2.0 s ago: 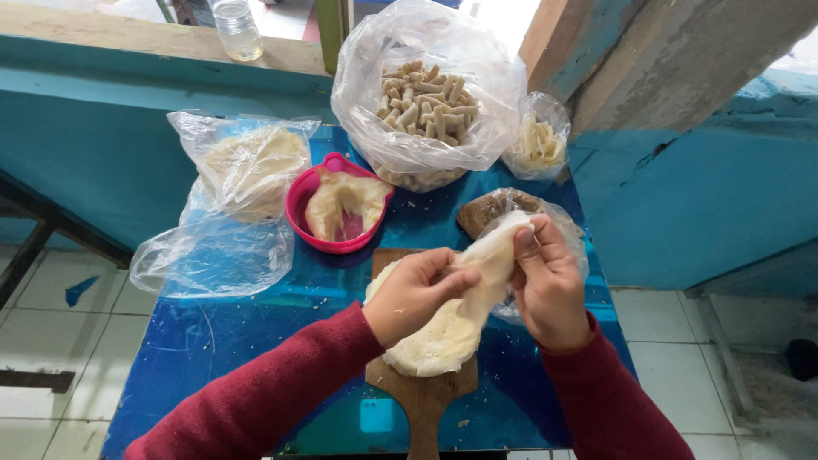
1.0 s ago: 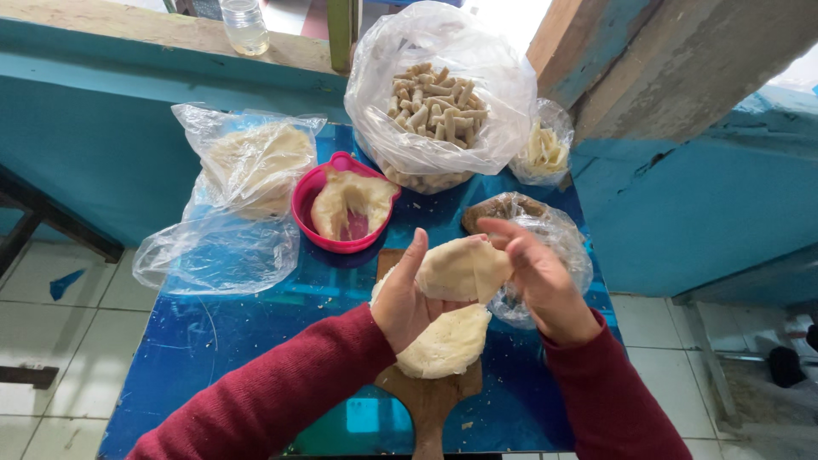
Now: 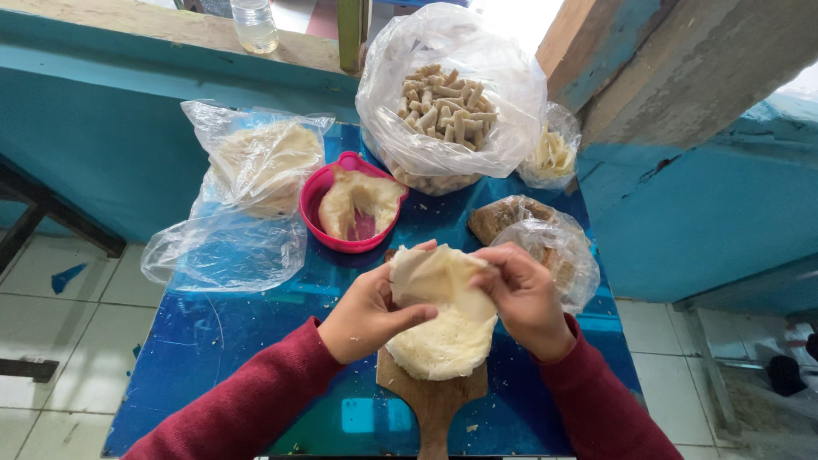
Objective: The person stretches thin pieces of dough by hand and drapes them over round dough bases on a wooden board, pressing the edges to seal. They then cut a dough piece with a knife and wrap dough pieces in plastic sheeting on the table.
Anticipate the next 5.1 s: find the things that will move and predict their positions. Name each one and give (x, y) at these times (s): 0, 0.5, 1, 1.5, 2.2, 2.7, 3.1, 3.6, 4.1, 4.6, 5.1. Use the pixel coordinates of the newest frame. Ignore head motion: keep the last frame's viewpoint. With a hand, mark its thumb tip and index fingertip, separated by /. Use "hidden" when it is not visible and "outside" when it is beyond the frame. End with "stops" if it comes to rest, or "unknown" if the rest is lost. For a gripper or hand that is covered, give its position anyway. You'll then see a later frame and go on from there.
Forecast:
thin dough sheet: (441, 279) (480, 275) (436, 305) (597, 110) hidden hidden hidden hidden hidden hidden hidden
stack of dough wrappers: (440, 335) (440, 335) (440, 335) (440, 335) (440, 335) (440, 335) (440, 335) (440, 335) (440, 335) (414, 310) (438, 308)
kitchen knife: hidden (554, 346) (554, 346) (554, 346) (554, 346) (554, 346) (554, 346) (567, 342) (596, 340) (626, 349) (580, 350)
wooden paddle cutting board: (433, 362) (433, 362) (433, 362) (433, 362) (433, 362) (433, 362) (433, 362) (433, 362) (433, 362) (408, 342) (438, 341)
left hand: (430, 313)/(436, 247) (413, 311)/(437, 291) (427, 328)/(428, 274) (443, 367)/(458, 312) (410, 370)/(402, 356) outside/(397, 440) outside outside (362, 420)/(411, 395) (394, 439)/(453, 412) (451, 443)/(507, 396)
right hand: (474, 275)/(472, 261) (557, 257)/(533, 242) (458, 316)/(440, 280) (601, 99)/(618, 91) (602, 214)/(597, 200) (589, 397)/(596, 386) (529, 397)/(544, 370) (547, 381)/(579, 376) (590, 382)/(618, 363) (594, 377)/(642, 379) (575, 396)/(590, 365)

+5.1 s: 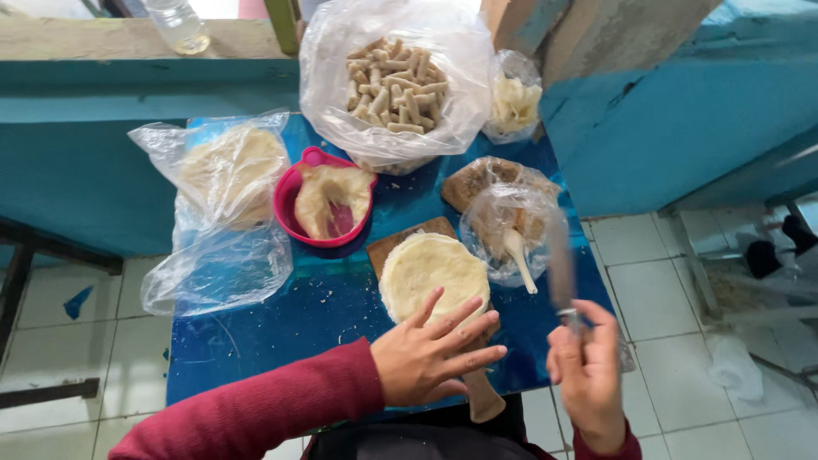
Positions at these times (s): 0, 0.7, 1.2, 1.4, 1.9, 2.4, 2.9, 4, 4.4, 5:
kitchen knife: (564, 291) (447, 298) (458, 287) (531, 289) (546, 304) (528, 299) (525, 302) (521, 300) (510, 299) (443, 286)
left hand: (465, 388)/(504, 345) (404, 294)/(452, 260) (418, 256)/(442, 228) (403, 249)/(393, 239) (400, 264)/(398, 246) (412, 262)/(396, 253) (406, 258)/(402, 249) (406, 247)/(398, 240) (404, 247)/(400, 233) (401, 256)/(419, 224)
right hand: (563, 332)/(573, 303) (451, 319)/(449, 282) (475, 319)/(471, 286) (538, 324)/(546, 293) (549, 338)/(552, 311) (533, 333)/(541, 306) (529, 337)/(540, 311) (527, 336)/(536, 309) (516, 332)/(524, 302) (462, 321)/(456, 283)

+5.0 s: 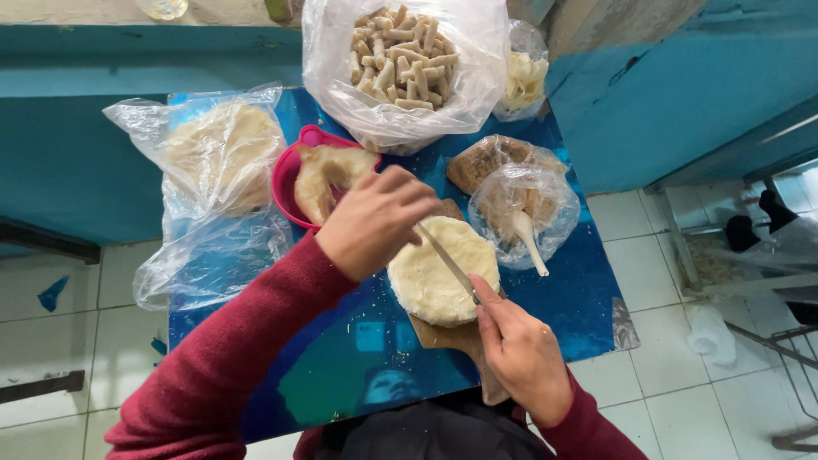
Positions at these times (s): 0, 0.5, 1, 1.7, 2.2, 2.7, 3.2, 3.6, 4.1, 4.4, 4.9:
kitchen knife: (458, 275) (458, 271) (452, 267) (454, 268) (456, 267) (460, 276) (466, 287) (464, 286) (462, 281) (473, 300) (594, 341)
left hand: (416, 245)/(435, 212) (412, 281)/(454, 257) (410, 284)/(452, 257) (424, 268)/(453, 260) (440, 253)/(452, 259) (441, 247)/(452, 255) (441, 241)/(449, 250) (442, 236)/(448, 244) (442, 235)/(450, 242) (439, 234)/(449, 242) (413, 246)/(440, 222)
right hand: (480, 311)/(473, 272) (470, 305)/(461, 264) (465, 298)/(458, 253) (468, 302)/(459, 262) (471, 301)/(463, 265) (479, 313)/(473, 273) (489, 333)/(484, 294) (484, 329)/(482, 294) (482, 325)/(477, 286) (497, 351)/(493, 315) (605, 382)/(624, 352)

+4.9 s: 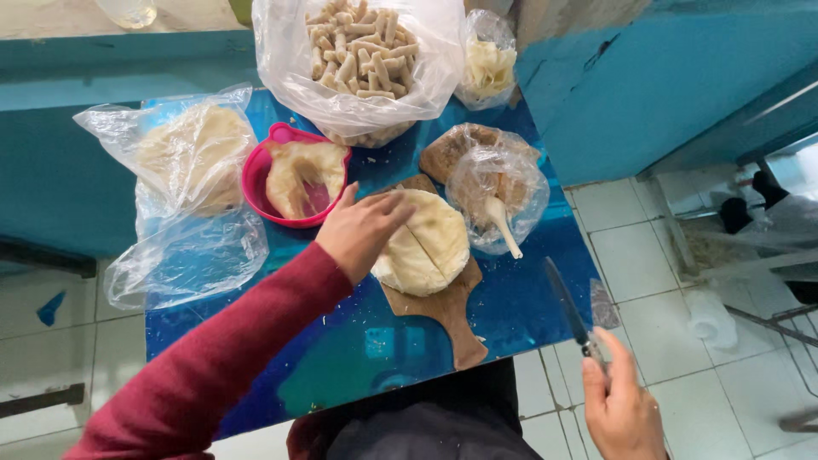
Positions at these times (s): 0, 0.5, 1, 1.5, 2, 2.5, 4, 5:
stack of dough wrappers: (419, 243) (419, 243) (415, 236) (404, 234) (397, 228) (399, 227) (411, 250) (435, 225)
kitchen knife: (574, 321) (533, 268) (530, 272) (544, 272) (433, 252) (409, 245) (530, 255) (530, 255)
left hand: (385, 234)/(409, 209) (394, 241)/(362, 234) (382, 235)/(370, 224) (372, 231)/(357, 212) (369, 235)/(350, 201) (373, 239)/(365, 210) (399, 309)/(395, 240) (420, 202)/(415, 188)
right hand: (586, 361)/(604, 330) (523, 306)/(543, 289) (517, 307)/(542, 286) (545, 302)/(555, 285) (462, 302)/(464, 263) (431, 286)/(427, 242) (483, 323)/(519, 260) (458, 235)/(457, 222)

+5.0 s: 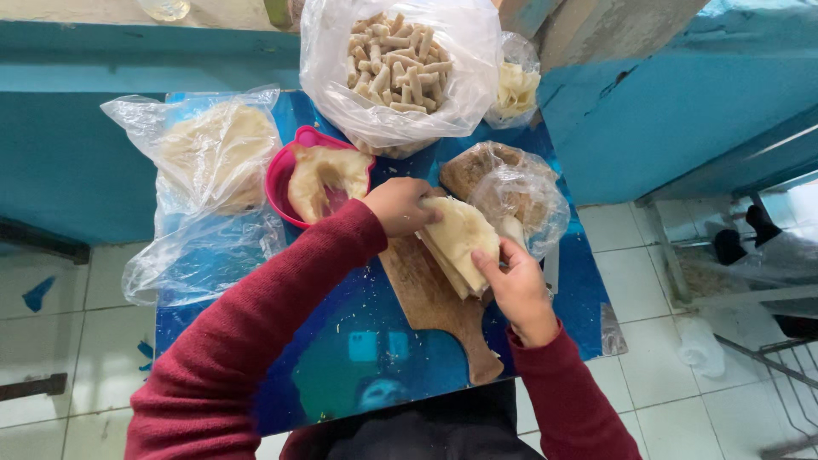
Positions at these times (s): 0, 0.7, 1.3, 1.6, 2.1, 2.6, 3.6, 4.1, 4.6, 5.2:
stack of dough wrappers: (459, 243) (454, 245) (457, 257) (450, 252) (447, 250) (447, 247) (428, 255) stops
kitchen knife: (552, 268) (552, 268) (552, 268) (552, 268) (552, 268) (552, 268) (552, 268) (552, 268) (576, 304) (439, 269)
left hand: (440, 217)/(433, 202) (447, 239)/(422, 201) (437, 260)/(443, 223) (429, 251)/(439, 220) (428, 251)/(440, 217) (436, 253)/(441, 229) (424, 273)/(395, 238) (445, 311)/(423, 226) (452, 318)/(462, 250) (398, 297)/(426, 200)
right hand: (476, 253)/(475, 240) (464, 266)/(490, 238) (459, 287)/(488, 242) (459, 285)/(479, 249) (459, 285)/(474, 250) (463, 280)/(469, 250) (446, 236)/(439, 229) (532, 291)/(556, 277) (560, 311)/(577, 297) (463, 316)/(469, 287)

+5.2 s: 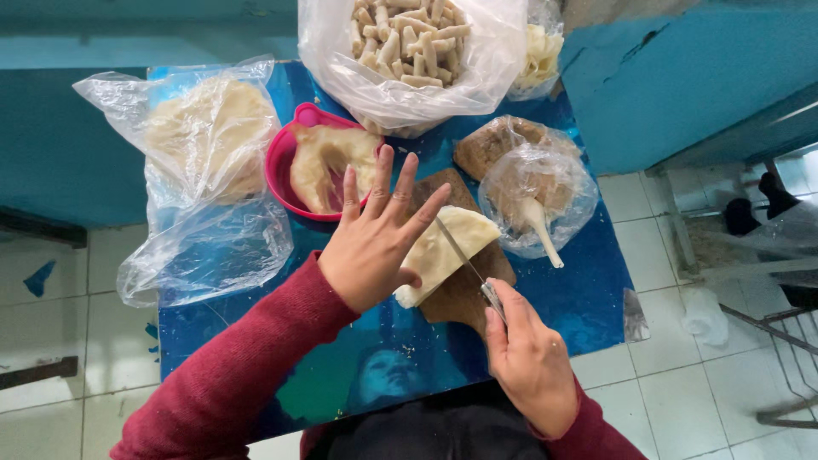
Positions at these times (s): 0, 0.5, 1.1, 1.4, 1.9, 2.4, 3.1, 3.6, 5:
kitchen knife: (476, 272) (465, 271) (471, 273) (467, 271) (460, 264) (467, 278) (453, 264) (452, 259) (583, 236)
left hand: (416, 288)/(448, 185) (415, 284)/(460, 215) (413, 288)/(461, 242) (414, 285)/(462, 242) (418, 274)/(458, 244) (432, 260)/(462, 245) (452, 243)/(457, 238) (451, 245)/(455, 236) (424, 259)/(395, 239)
right hand: (489, 309)/(495, 279) (483, 308)/(482, 272) (484, 305)/(486, 271) (481, 306)/(485, 272) (468, 286)/(476, 257) (480, 307)/(489, 278) (457, 284)/(468, 260) (454, 282)/(466, 258) (564, 267)/(589, 262)

